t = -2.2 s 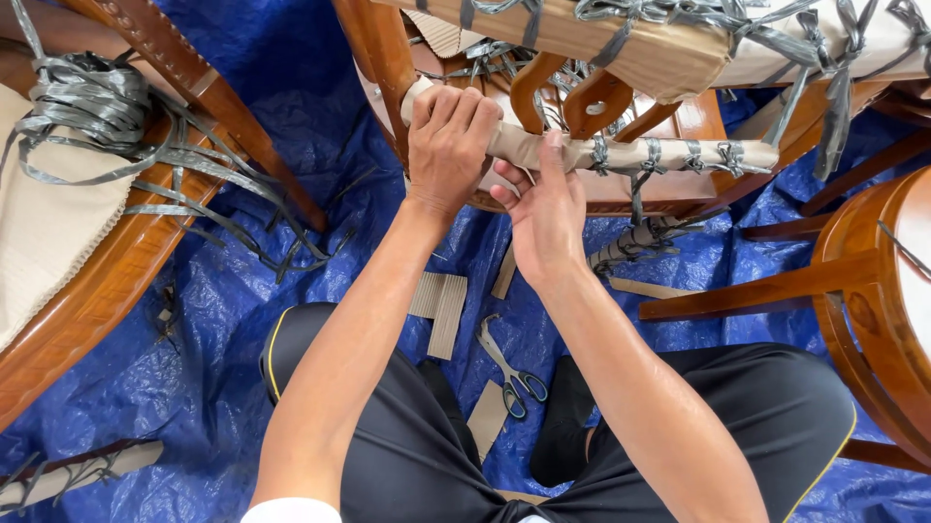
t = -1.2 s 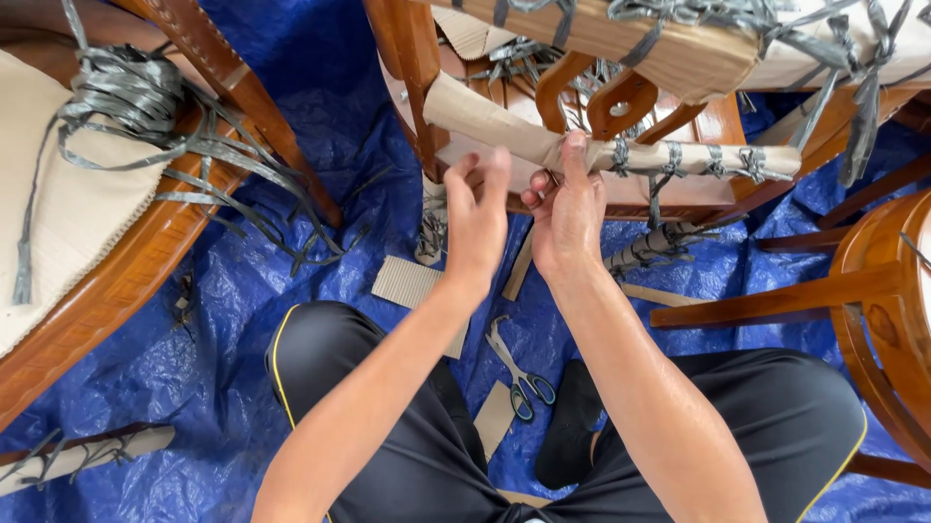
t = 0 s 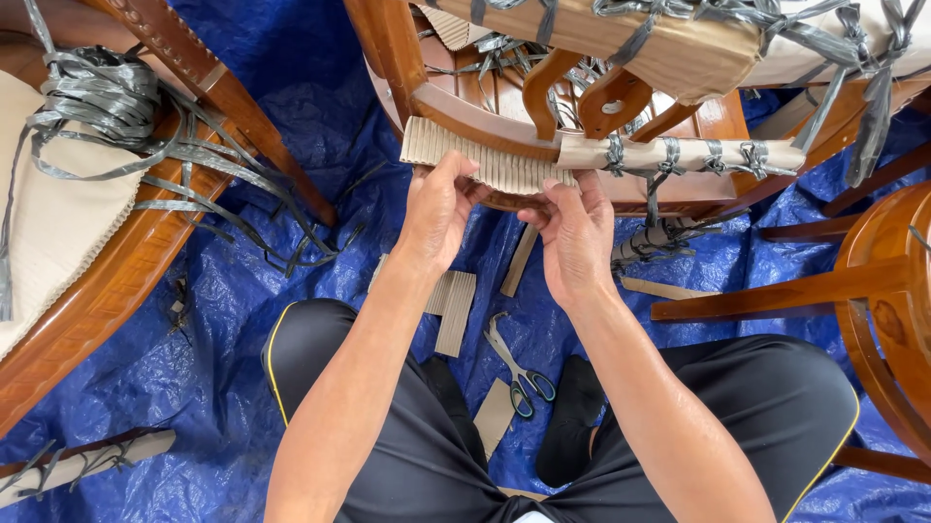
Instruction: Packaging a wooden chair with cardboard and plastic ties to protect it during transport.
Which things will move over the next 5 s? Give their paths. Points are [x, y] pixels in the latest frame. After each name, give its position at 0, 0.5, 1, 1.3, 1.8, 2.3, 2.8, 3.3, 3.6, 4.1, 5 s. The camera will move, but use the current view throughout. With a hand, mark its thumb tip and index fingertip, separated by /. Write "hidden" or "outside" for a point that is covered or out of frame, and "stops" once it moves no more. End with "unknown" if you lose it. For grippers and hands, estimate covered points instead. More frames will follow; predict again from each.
corrugated cardboard piece: [487, 158] [484, 157] [486, 233] [441, 285] [420, 262] [409, 251] [401, 241] [375, 232] [379, 229] [415, 245] [430, 261]
scissors with black and teal handles: [515, 370] [515, 370] [515, 370] [515, 370] [506, 379] [499, 382] [497, 373] [461, 420] [450, 410] [450, 357] [457, 348]
left hand: [469, 152]/[471, 142] [469, 156]/[473, 139] [424, 212]/[449, 192] [436, 292]/[432, 286] [419, 269]/[421, 251] [407, 258]/[410, 230] [397, 253]/[398, 227] [380, 242]/[380, 233] [380, 244]/[375, 235] [412, 259]/[404, 251] [426, 270]/[418, 263]
right hand: [555, 179]/[556, 156] [555, 177]/[560, 160] [540, 220]/[538, 208] [504, 263]/[497, 258] [520, 395]/[531, 371] [504, 407]/[526, 377] [497, 405]/[519, 378] [470, 454]/[471, 421] [452, 484]/[449, 399] [443, 408]/[453, 353] [451, 386]/[454, 347]

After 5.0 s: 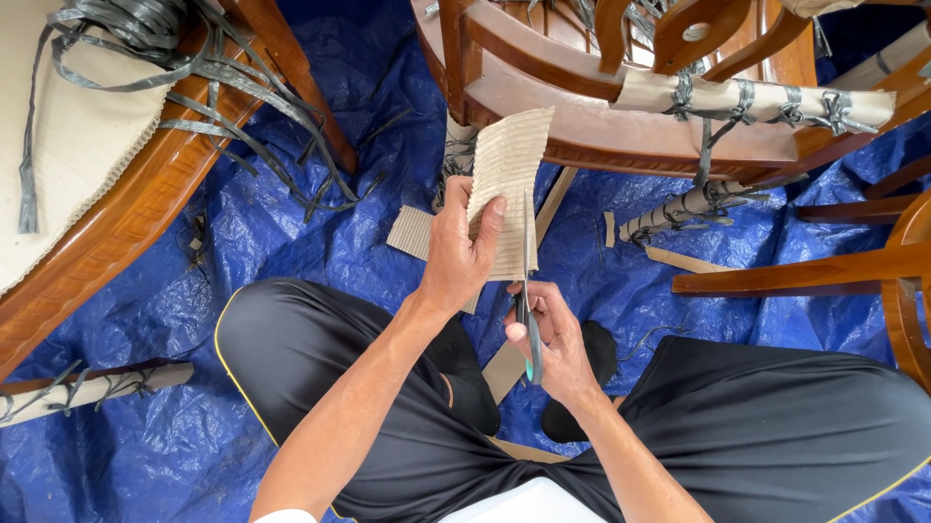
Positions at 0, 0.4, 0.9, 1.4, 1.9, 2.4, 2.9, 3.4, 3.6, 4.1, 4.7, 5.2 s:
corrugated cardboard piece: [505, 193] [509, 200] [509, 214] [506, 234] [521, 256] [530, 277] [535, 294] [492, 181] [505, 162] [565, 98] [592, 86] [573, 68]
scissors with black and teal handles: [525, 286] [532, 283] [538, 281] [531, 289] [546, 281] [558, 272] [575, 264] [534, 325] [530, 328] [545, 329] stops
thin cardboard strip: hidden hidden hidden hidden [560, 211] [569, 227] [571, 252] [572, 275] stops
left hand: [501, 202]/[490, 196] [510, 210]/[495, 208] [513, 218]/[508, 204] [516, 217]/[517, 203] [531, 238]/[534, 223] [547, 257]/[551, 249] [552, 271]/[557, 255] [484, 169]/[501, 138] [489, 141]/[504, 110] [532, 61]/[550, 51] [495, 21]/[560, 1] [568, 44]/[587, 42]
right hand: [508, 327]/[511, 291] [512, 319]/[517, 289] [514, 312]/[520, 289] [507, 317]/[514, 293] [517, 306]/[524, 283] [538, 300]/[539, 277] [547, 285]/[544, 280] [523, 344]/[549, 329] [537, 352]/[543, 338] [533, 286]/[537, 274] [637, 126]/[628, 107] [663, 69]/[623, 94]

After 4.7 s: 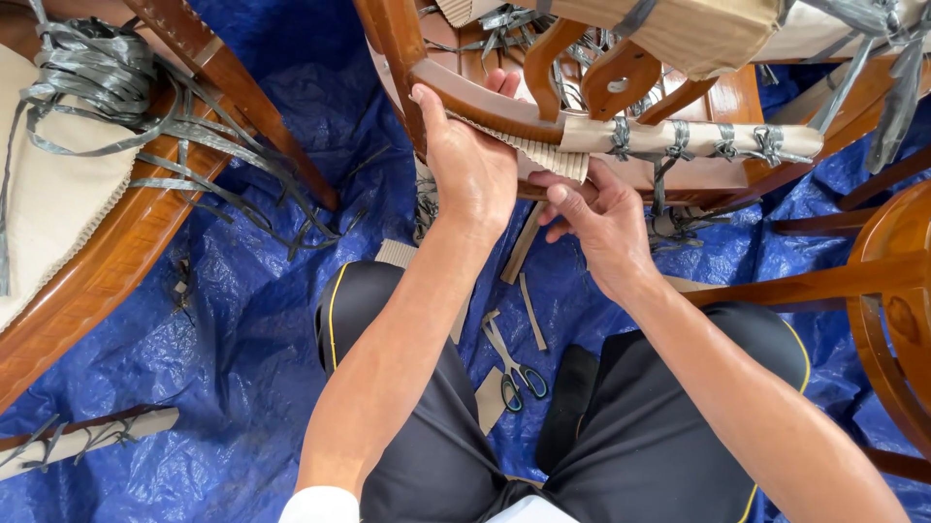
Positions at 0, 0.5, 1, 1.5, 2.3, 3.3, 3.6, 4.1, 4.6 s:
corrugated cardboard piece: [512, 144] [487, 131] [489, 118] [495, 116] [494, 120] [501, 122] stops
left hand: [410, 92]/[475, 65] [473, 115]/[500, 105] [493, 105]/[493, 105] [483, 92]/[495, 97] [441, 70]/[469, 85] [474, 108]/[486, 112] [474, 90]/[482, 92] [477, 80]/[490, 90] [479, 79]/[485, 88]
right hand: [555, 181]/[550, 160] [571, 129]/[543, 148] [561, 133]/[547, 140] [570, 118]/[549, 128] [569, 116]/[553, 126] [565, 133]/[546, 131] [565, 128]/[541, 131] [567, 120]/[547, 123] [568, 112]/[550, 117]

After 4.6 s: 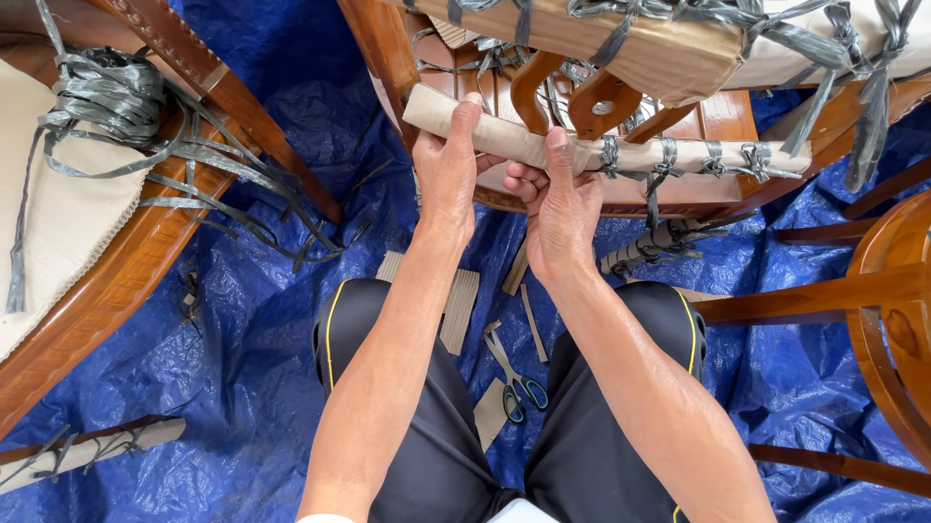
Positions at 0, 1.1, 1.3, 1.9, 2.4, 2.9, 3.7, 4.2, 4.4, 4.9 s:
corrugated cardboard piece: [496, 134] [490, 132] [492, 131] [486, 124] [500, 132] [508, 135] [490, 131] [458, 128] [453, 124] [452, 116]
gray plastic tie: hidden hidden hidden hidden hidden hidden outside outside outside [880, 369]
left hand: [469, 98]/[479, 105] [449, 105]/[460, 107] [431, 98]/[470, 114] [417, 156]/[416, 150] [467, 108]/[471, 98] [483, 133]/[490, 94] [479, 121]/[476, 120] [472, 107]/[445, 120] [462, 110]/[433, 120] [456, 107]/[436, 116]
right hand: [558, 132]/[541, 135] [552, 148]/[534, 141] [555, 140]/[532, 141] [555, 125]/[533, 136] [562, 135]/[532, 145] [563, 132]/[540, 141] [605, 227]/[596, 214] outside [913, 320]/outside [755, 312]/[753, 316]

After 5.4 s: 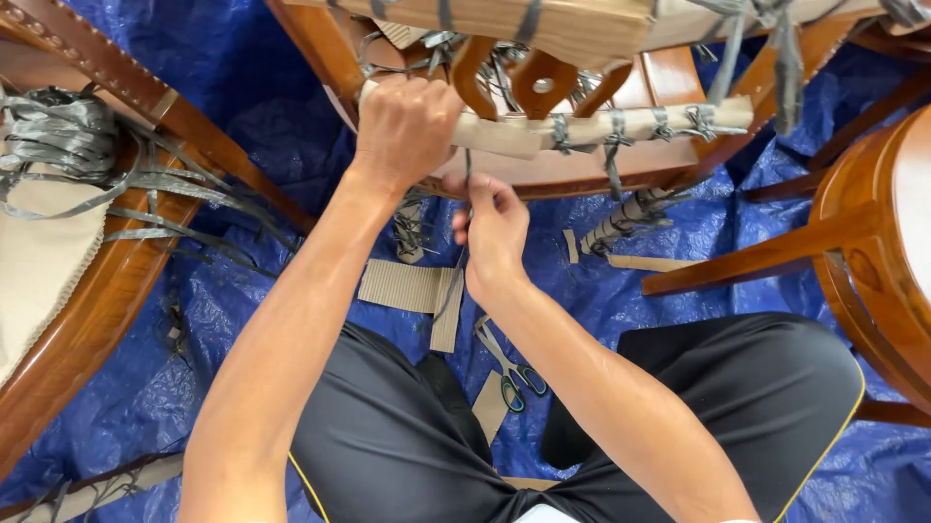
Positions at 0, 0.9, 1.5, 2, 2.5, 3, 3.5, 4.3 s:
corrugated cardboard piece: [461, 128] [448, 128] [447, 128] [444, 124] [446, 118] [445, 125] [431, 124] [401, 121]
gray plastic tie: [465, 247] [432, 226] [436, 230] [462, 246] [463, 127] [455, 129] [463, 121] [435, 114]
left hand: [438, 107]/[439, 115] [433, 148]/[432, 88] [455, 104]/[449, 93] [440, 110]/[430, 120] [452, 148]/[443, 148] [448, 149]/[447, 112] [449, 148]/[445, 146] [451, 153]/[444, 109]
right hand: [477, 176]/[468, 187] [465, 116]/[459, 113] [468, 118]/[465, 119] [468, 121]/[464, 160] [476, 124]/[451, 155] [467, 140]/[442, 163] [467, 124]/[463, 149] [434, 87]/[413, 89]

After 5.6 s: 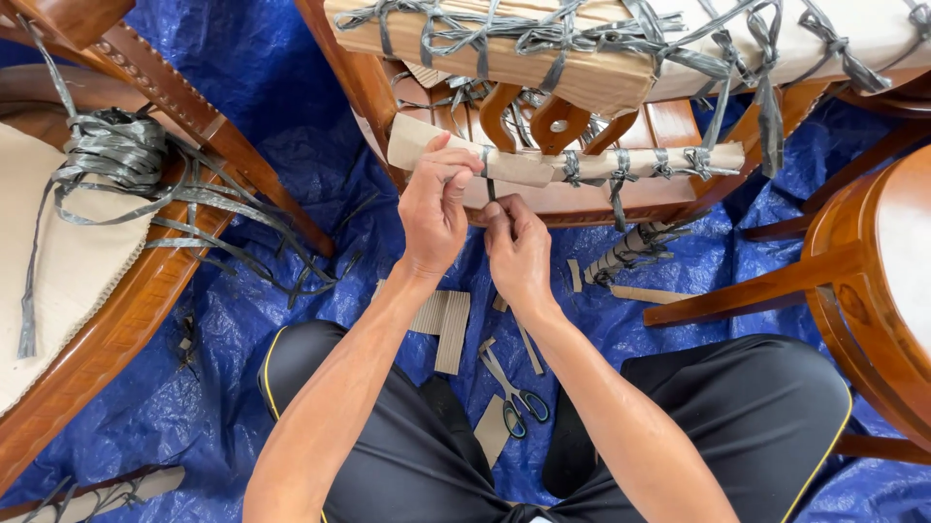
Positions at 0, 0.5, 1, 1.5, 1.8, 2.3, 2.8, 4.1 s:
gray plastic tie: [489, 180] [490, 170] [483, 155] [480, 172] [478, 175] [490, 166] [478, 165] [482, 168]
left hand: [466, 165]/[468, 172] [482, 186]/[481, 192] [489, 174]/[491, 186] [470, 182]/[465, 177] [464, 197]/[470, 209] [495, 177]/[487, 185] [482, 175]/[467, 152] [484, 181]/[472, 162]
right hand: [494, 203]/[486, 218] [499, 238]/[501, 230] [497, 216]/[487, 204] [498, 164]/[478, 150] [507, 158]/[487, 149] [499, 173]/[496, 157] [488, 174]/[480, 162] [492, 166]/[473, 157]

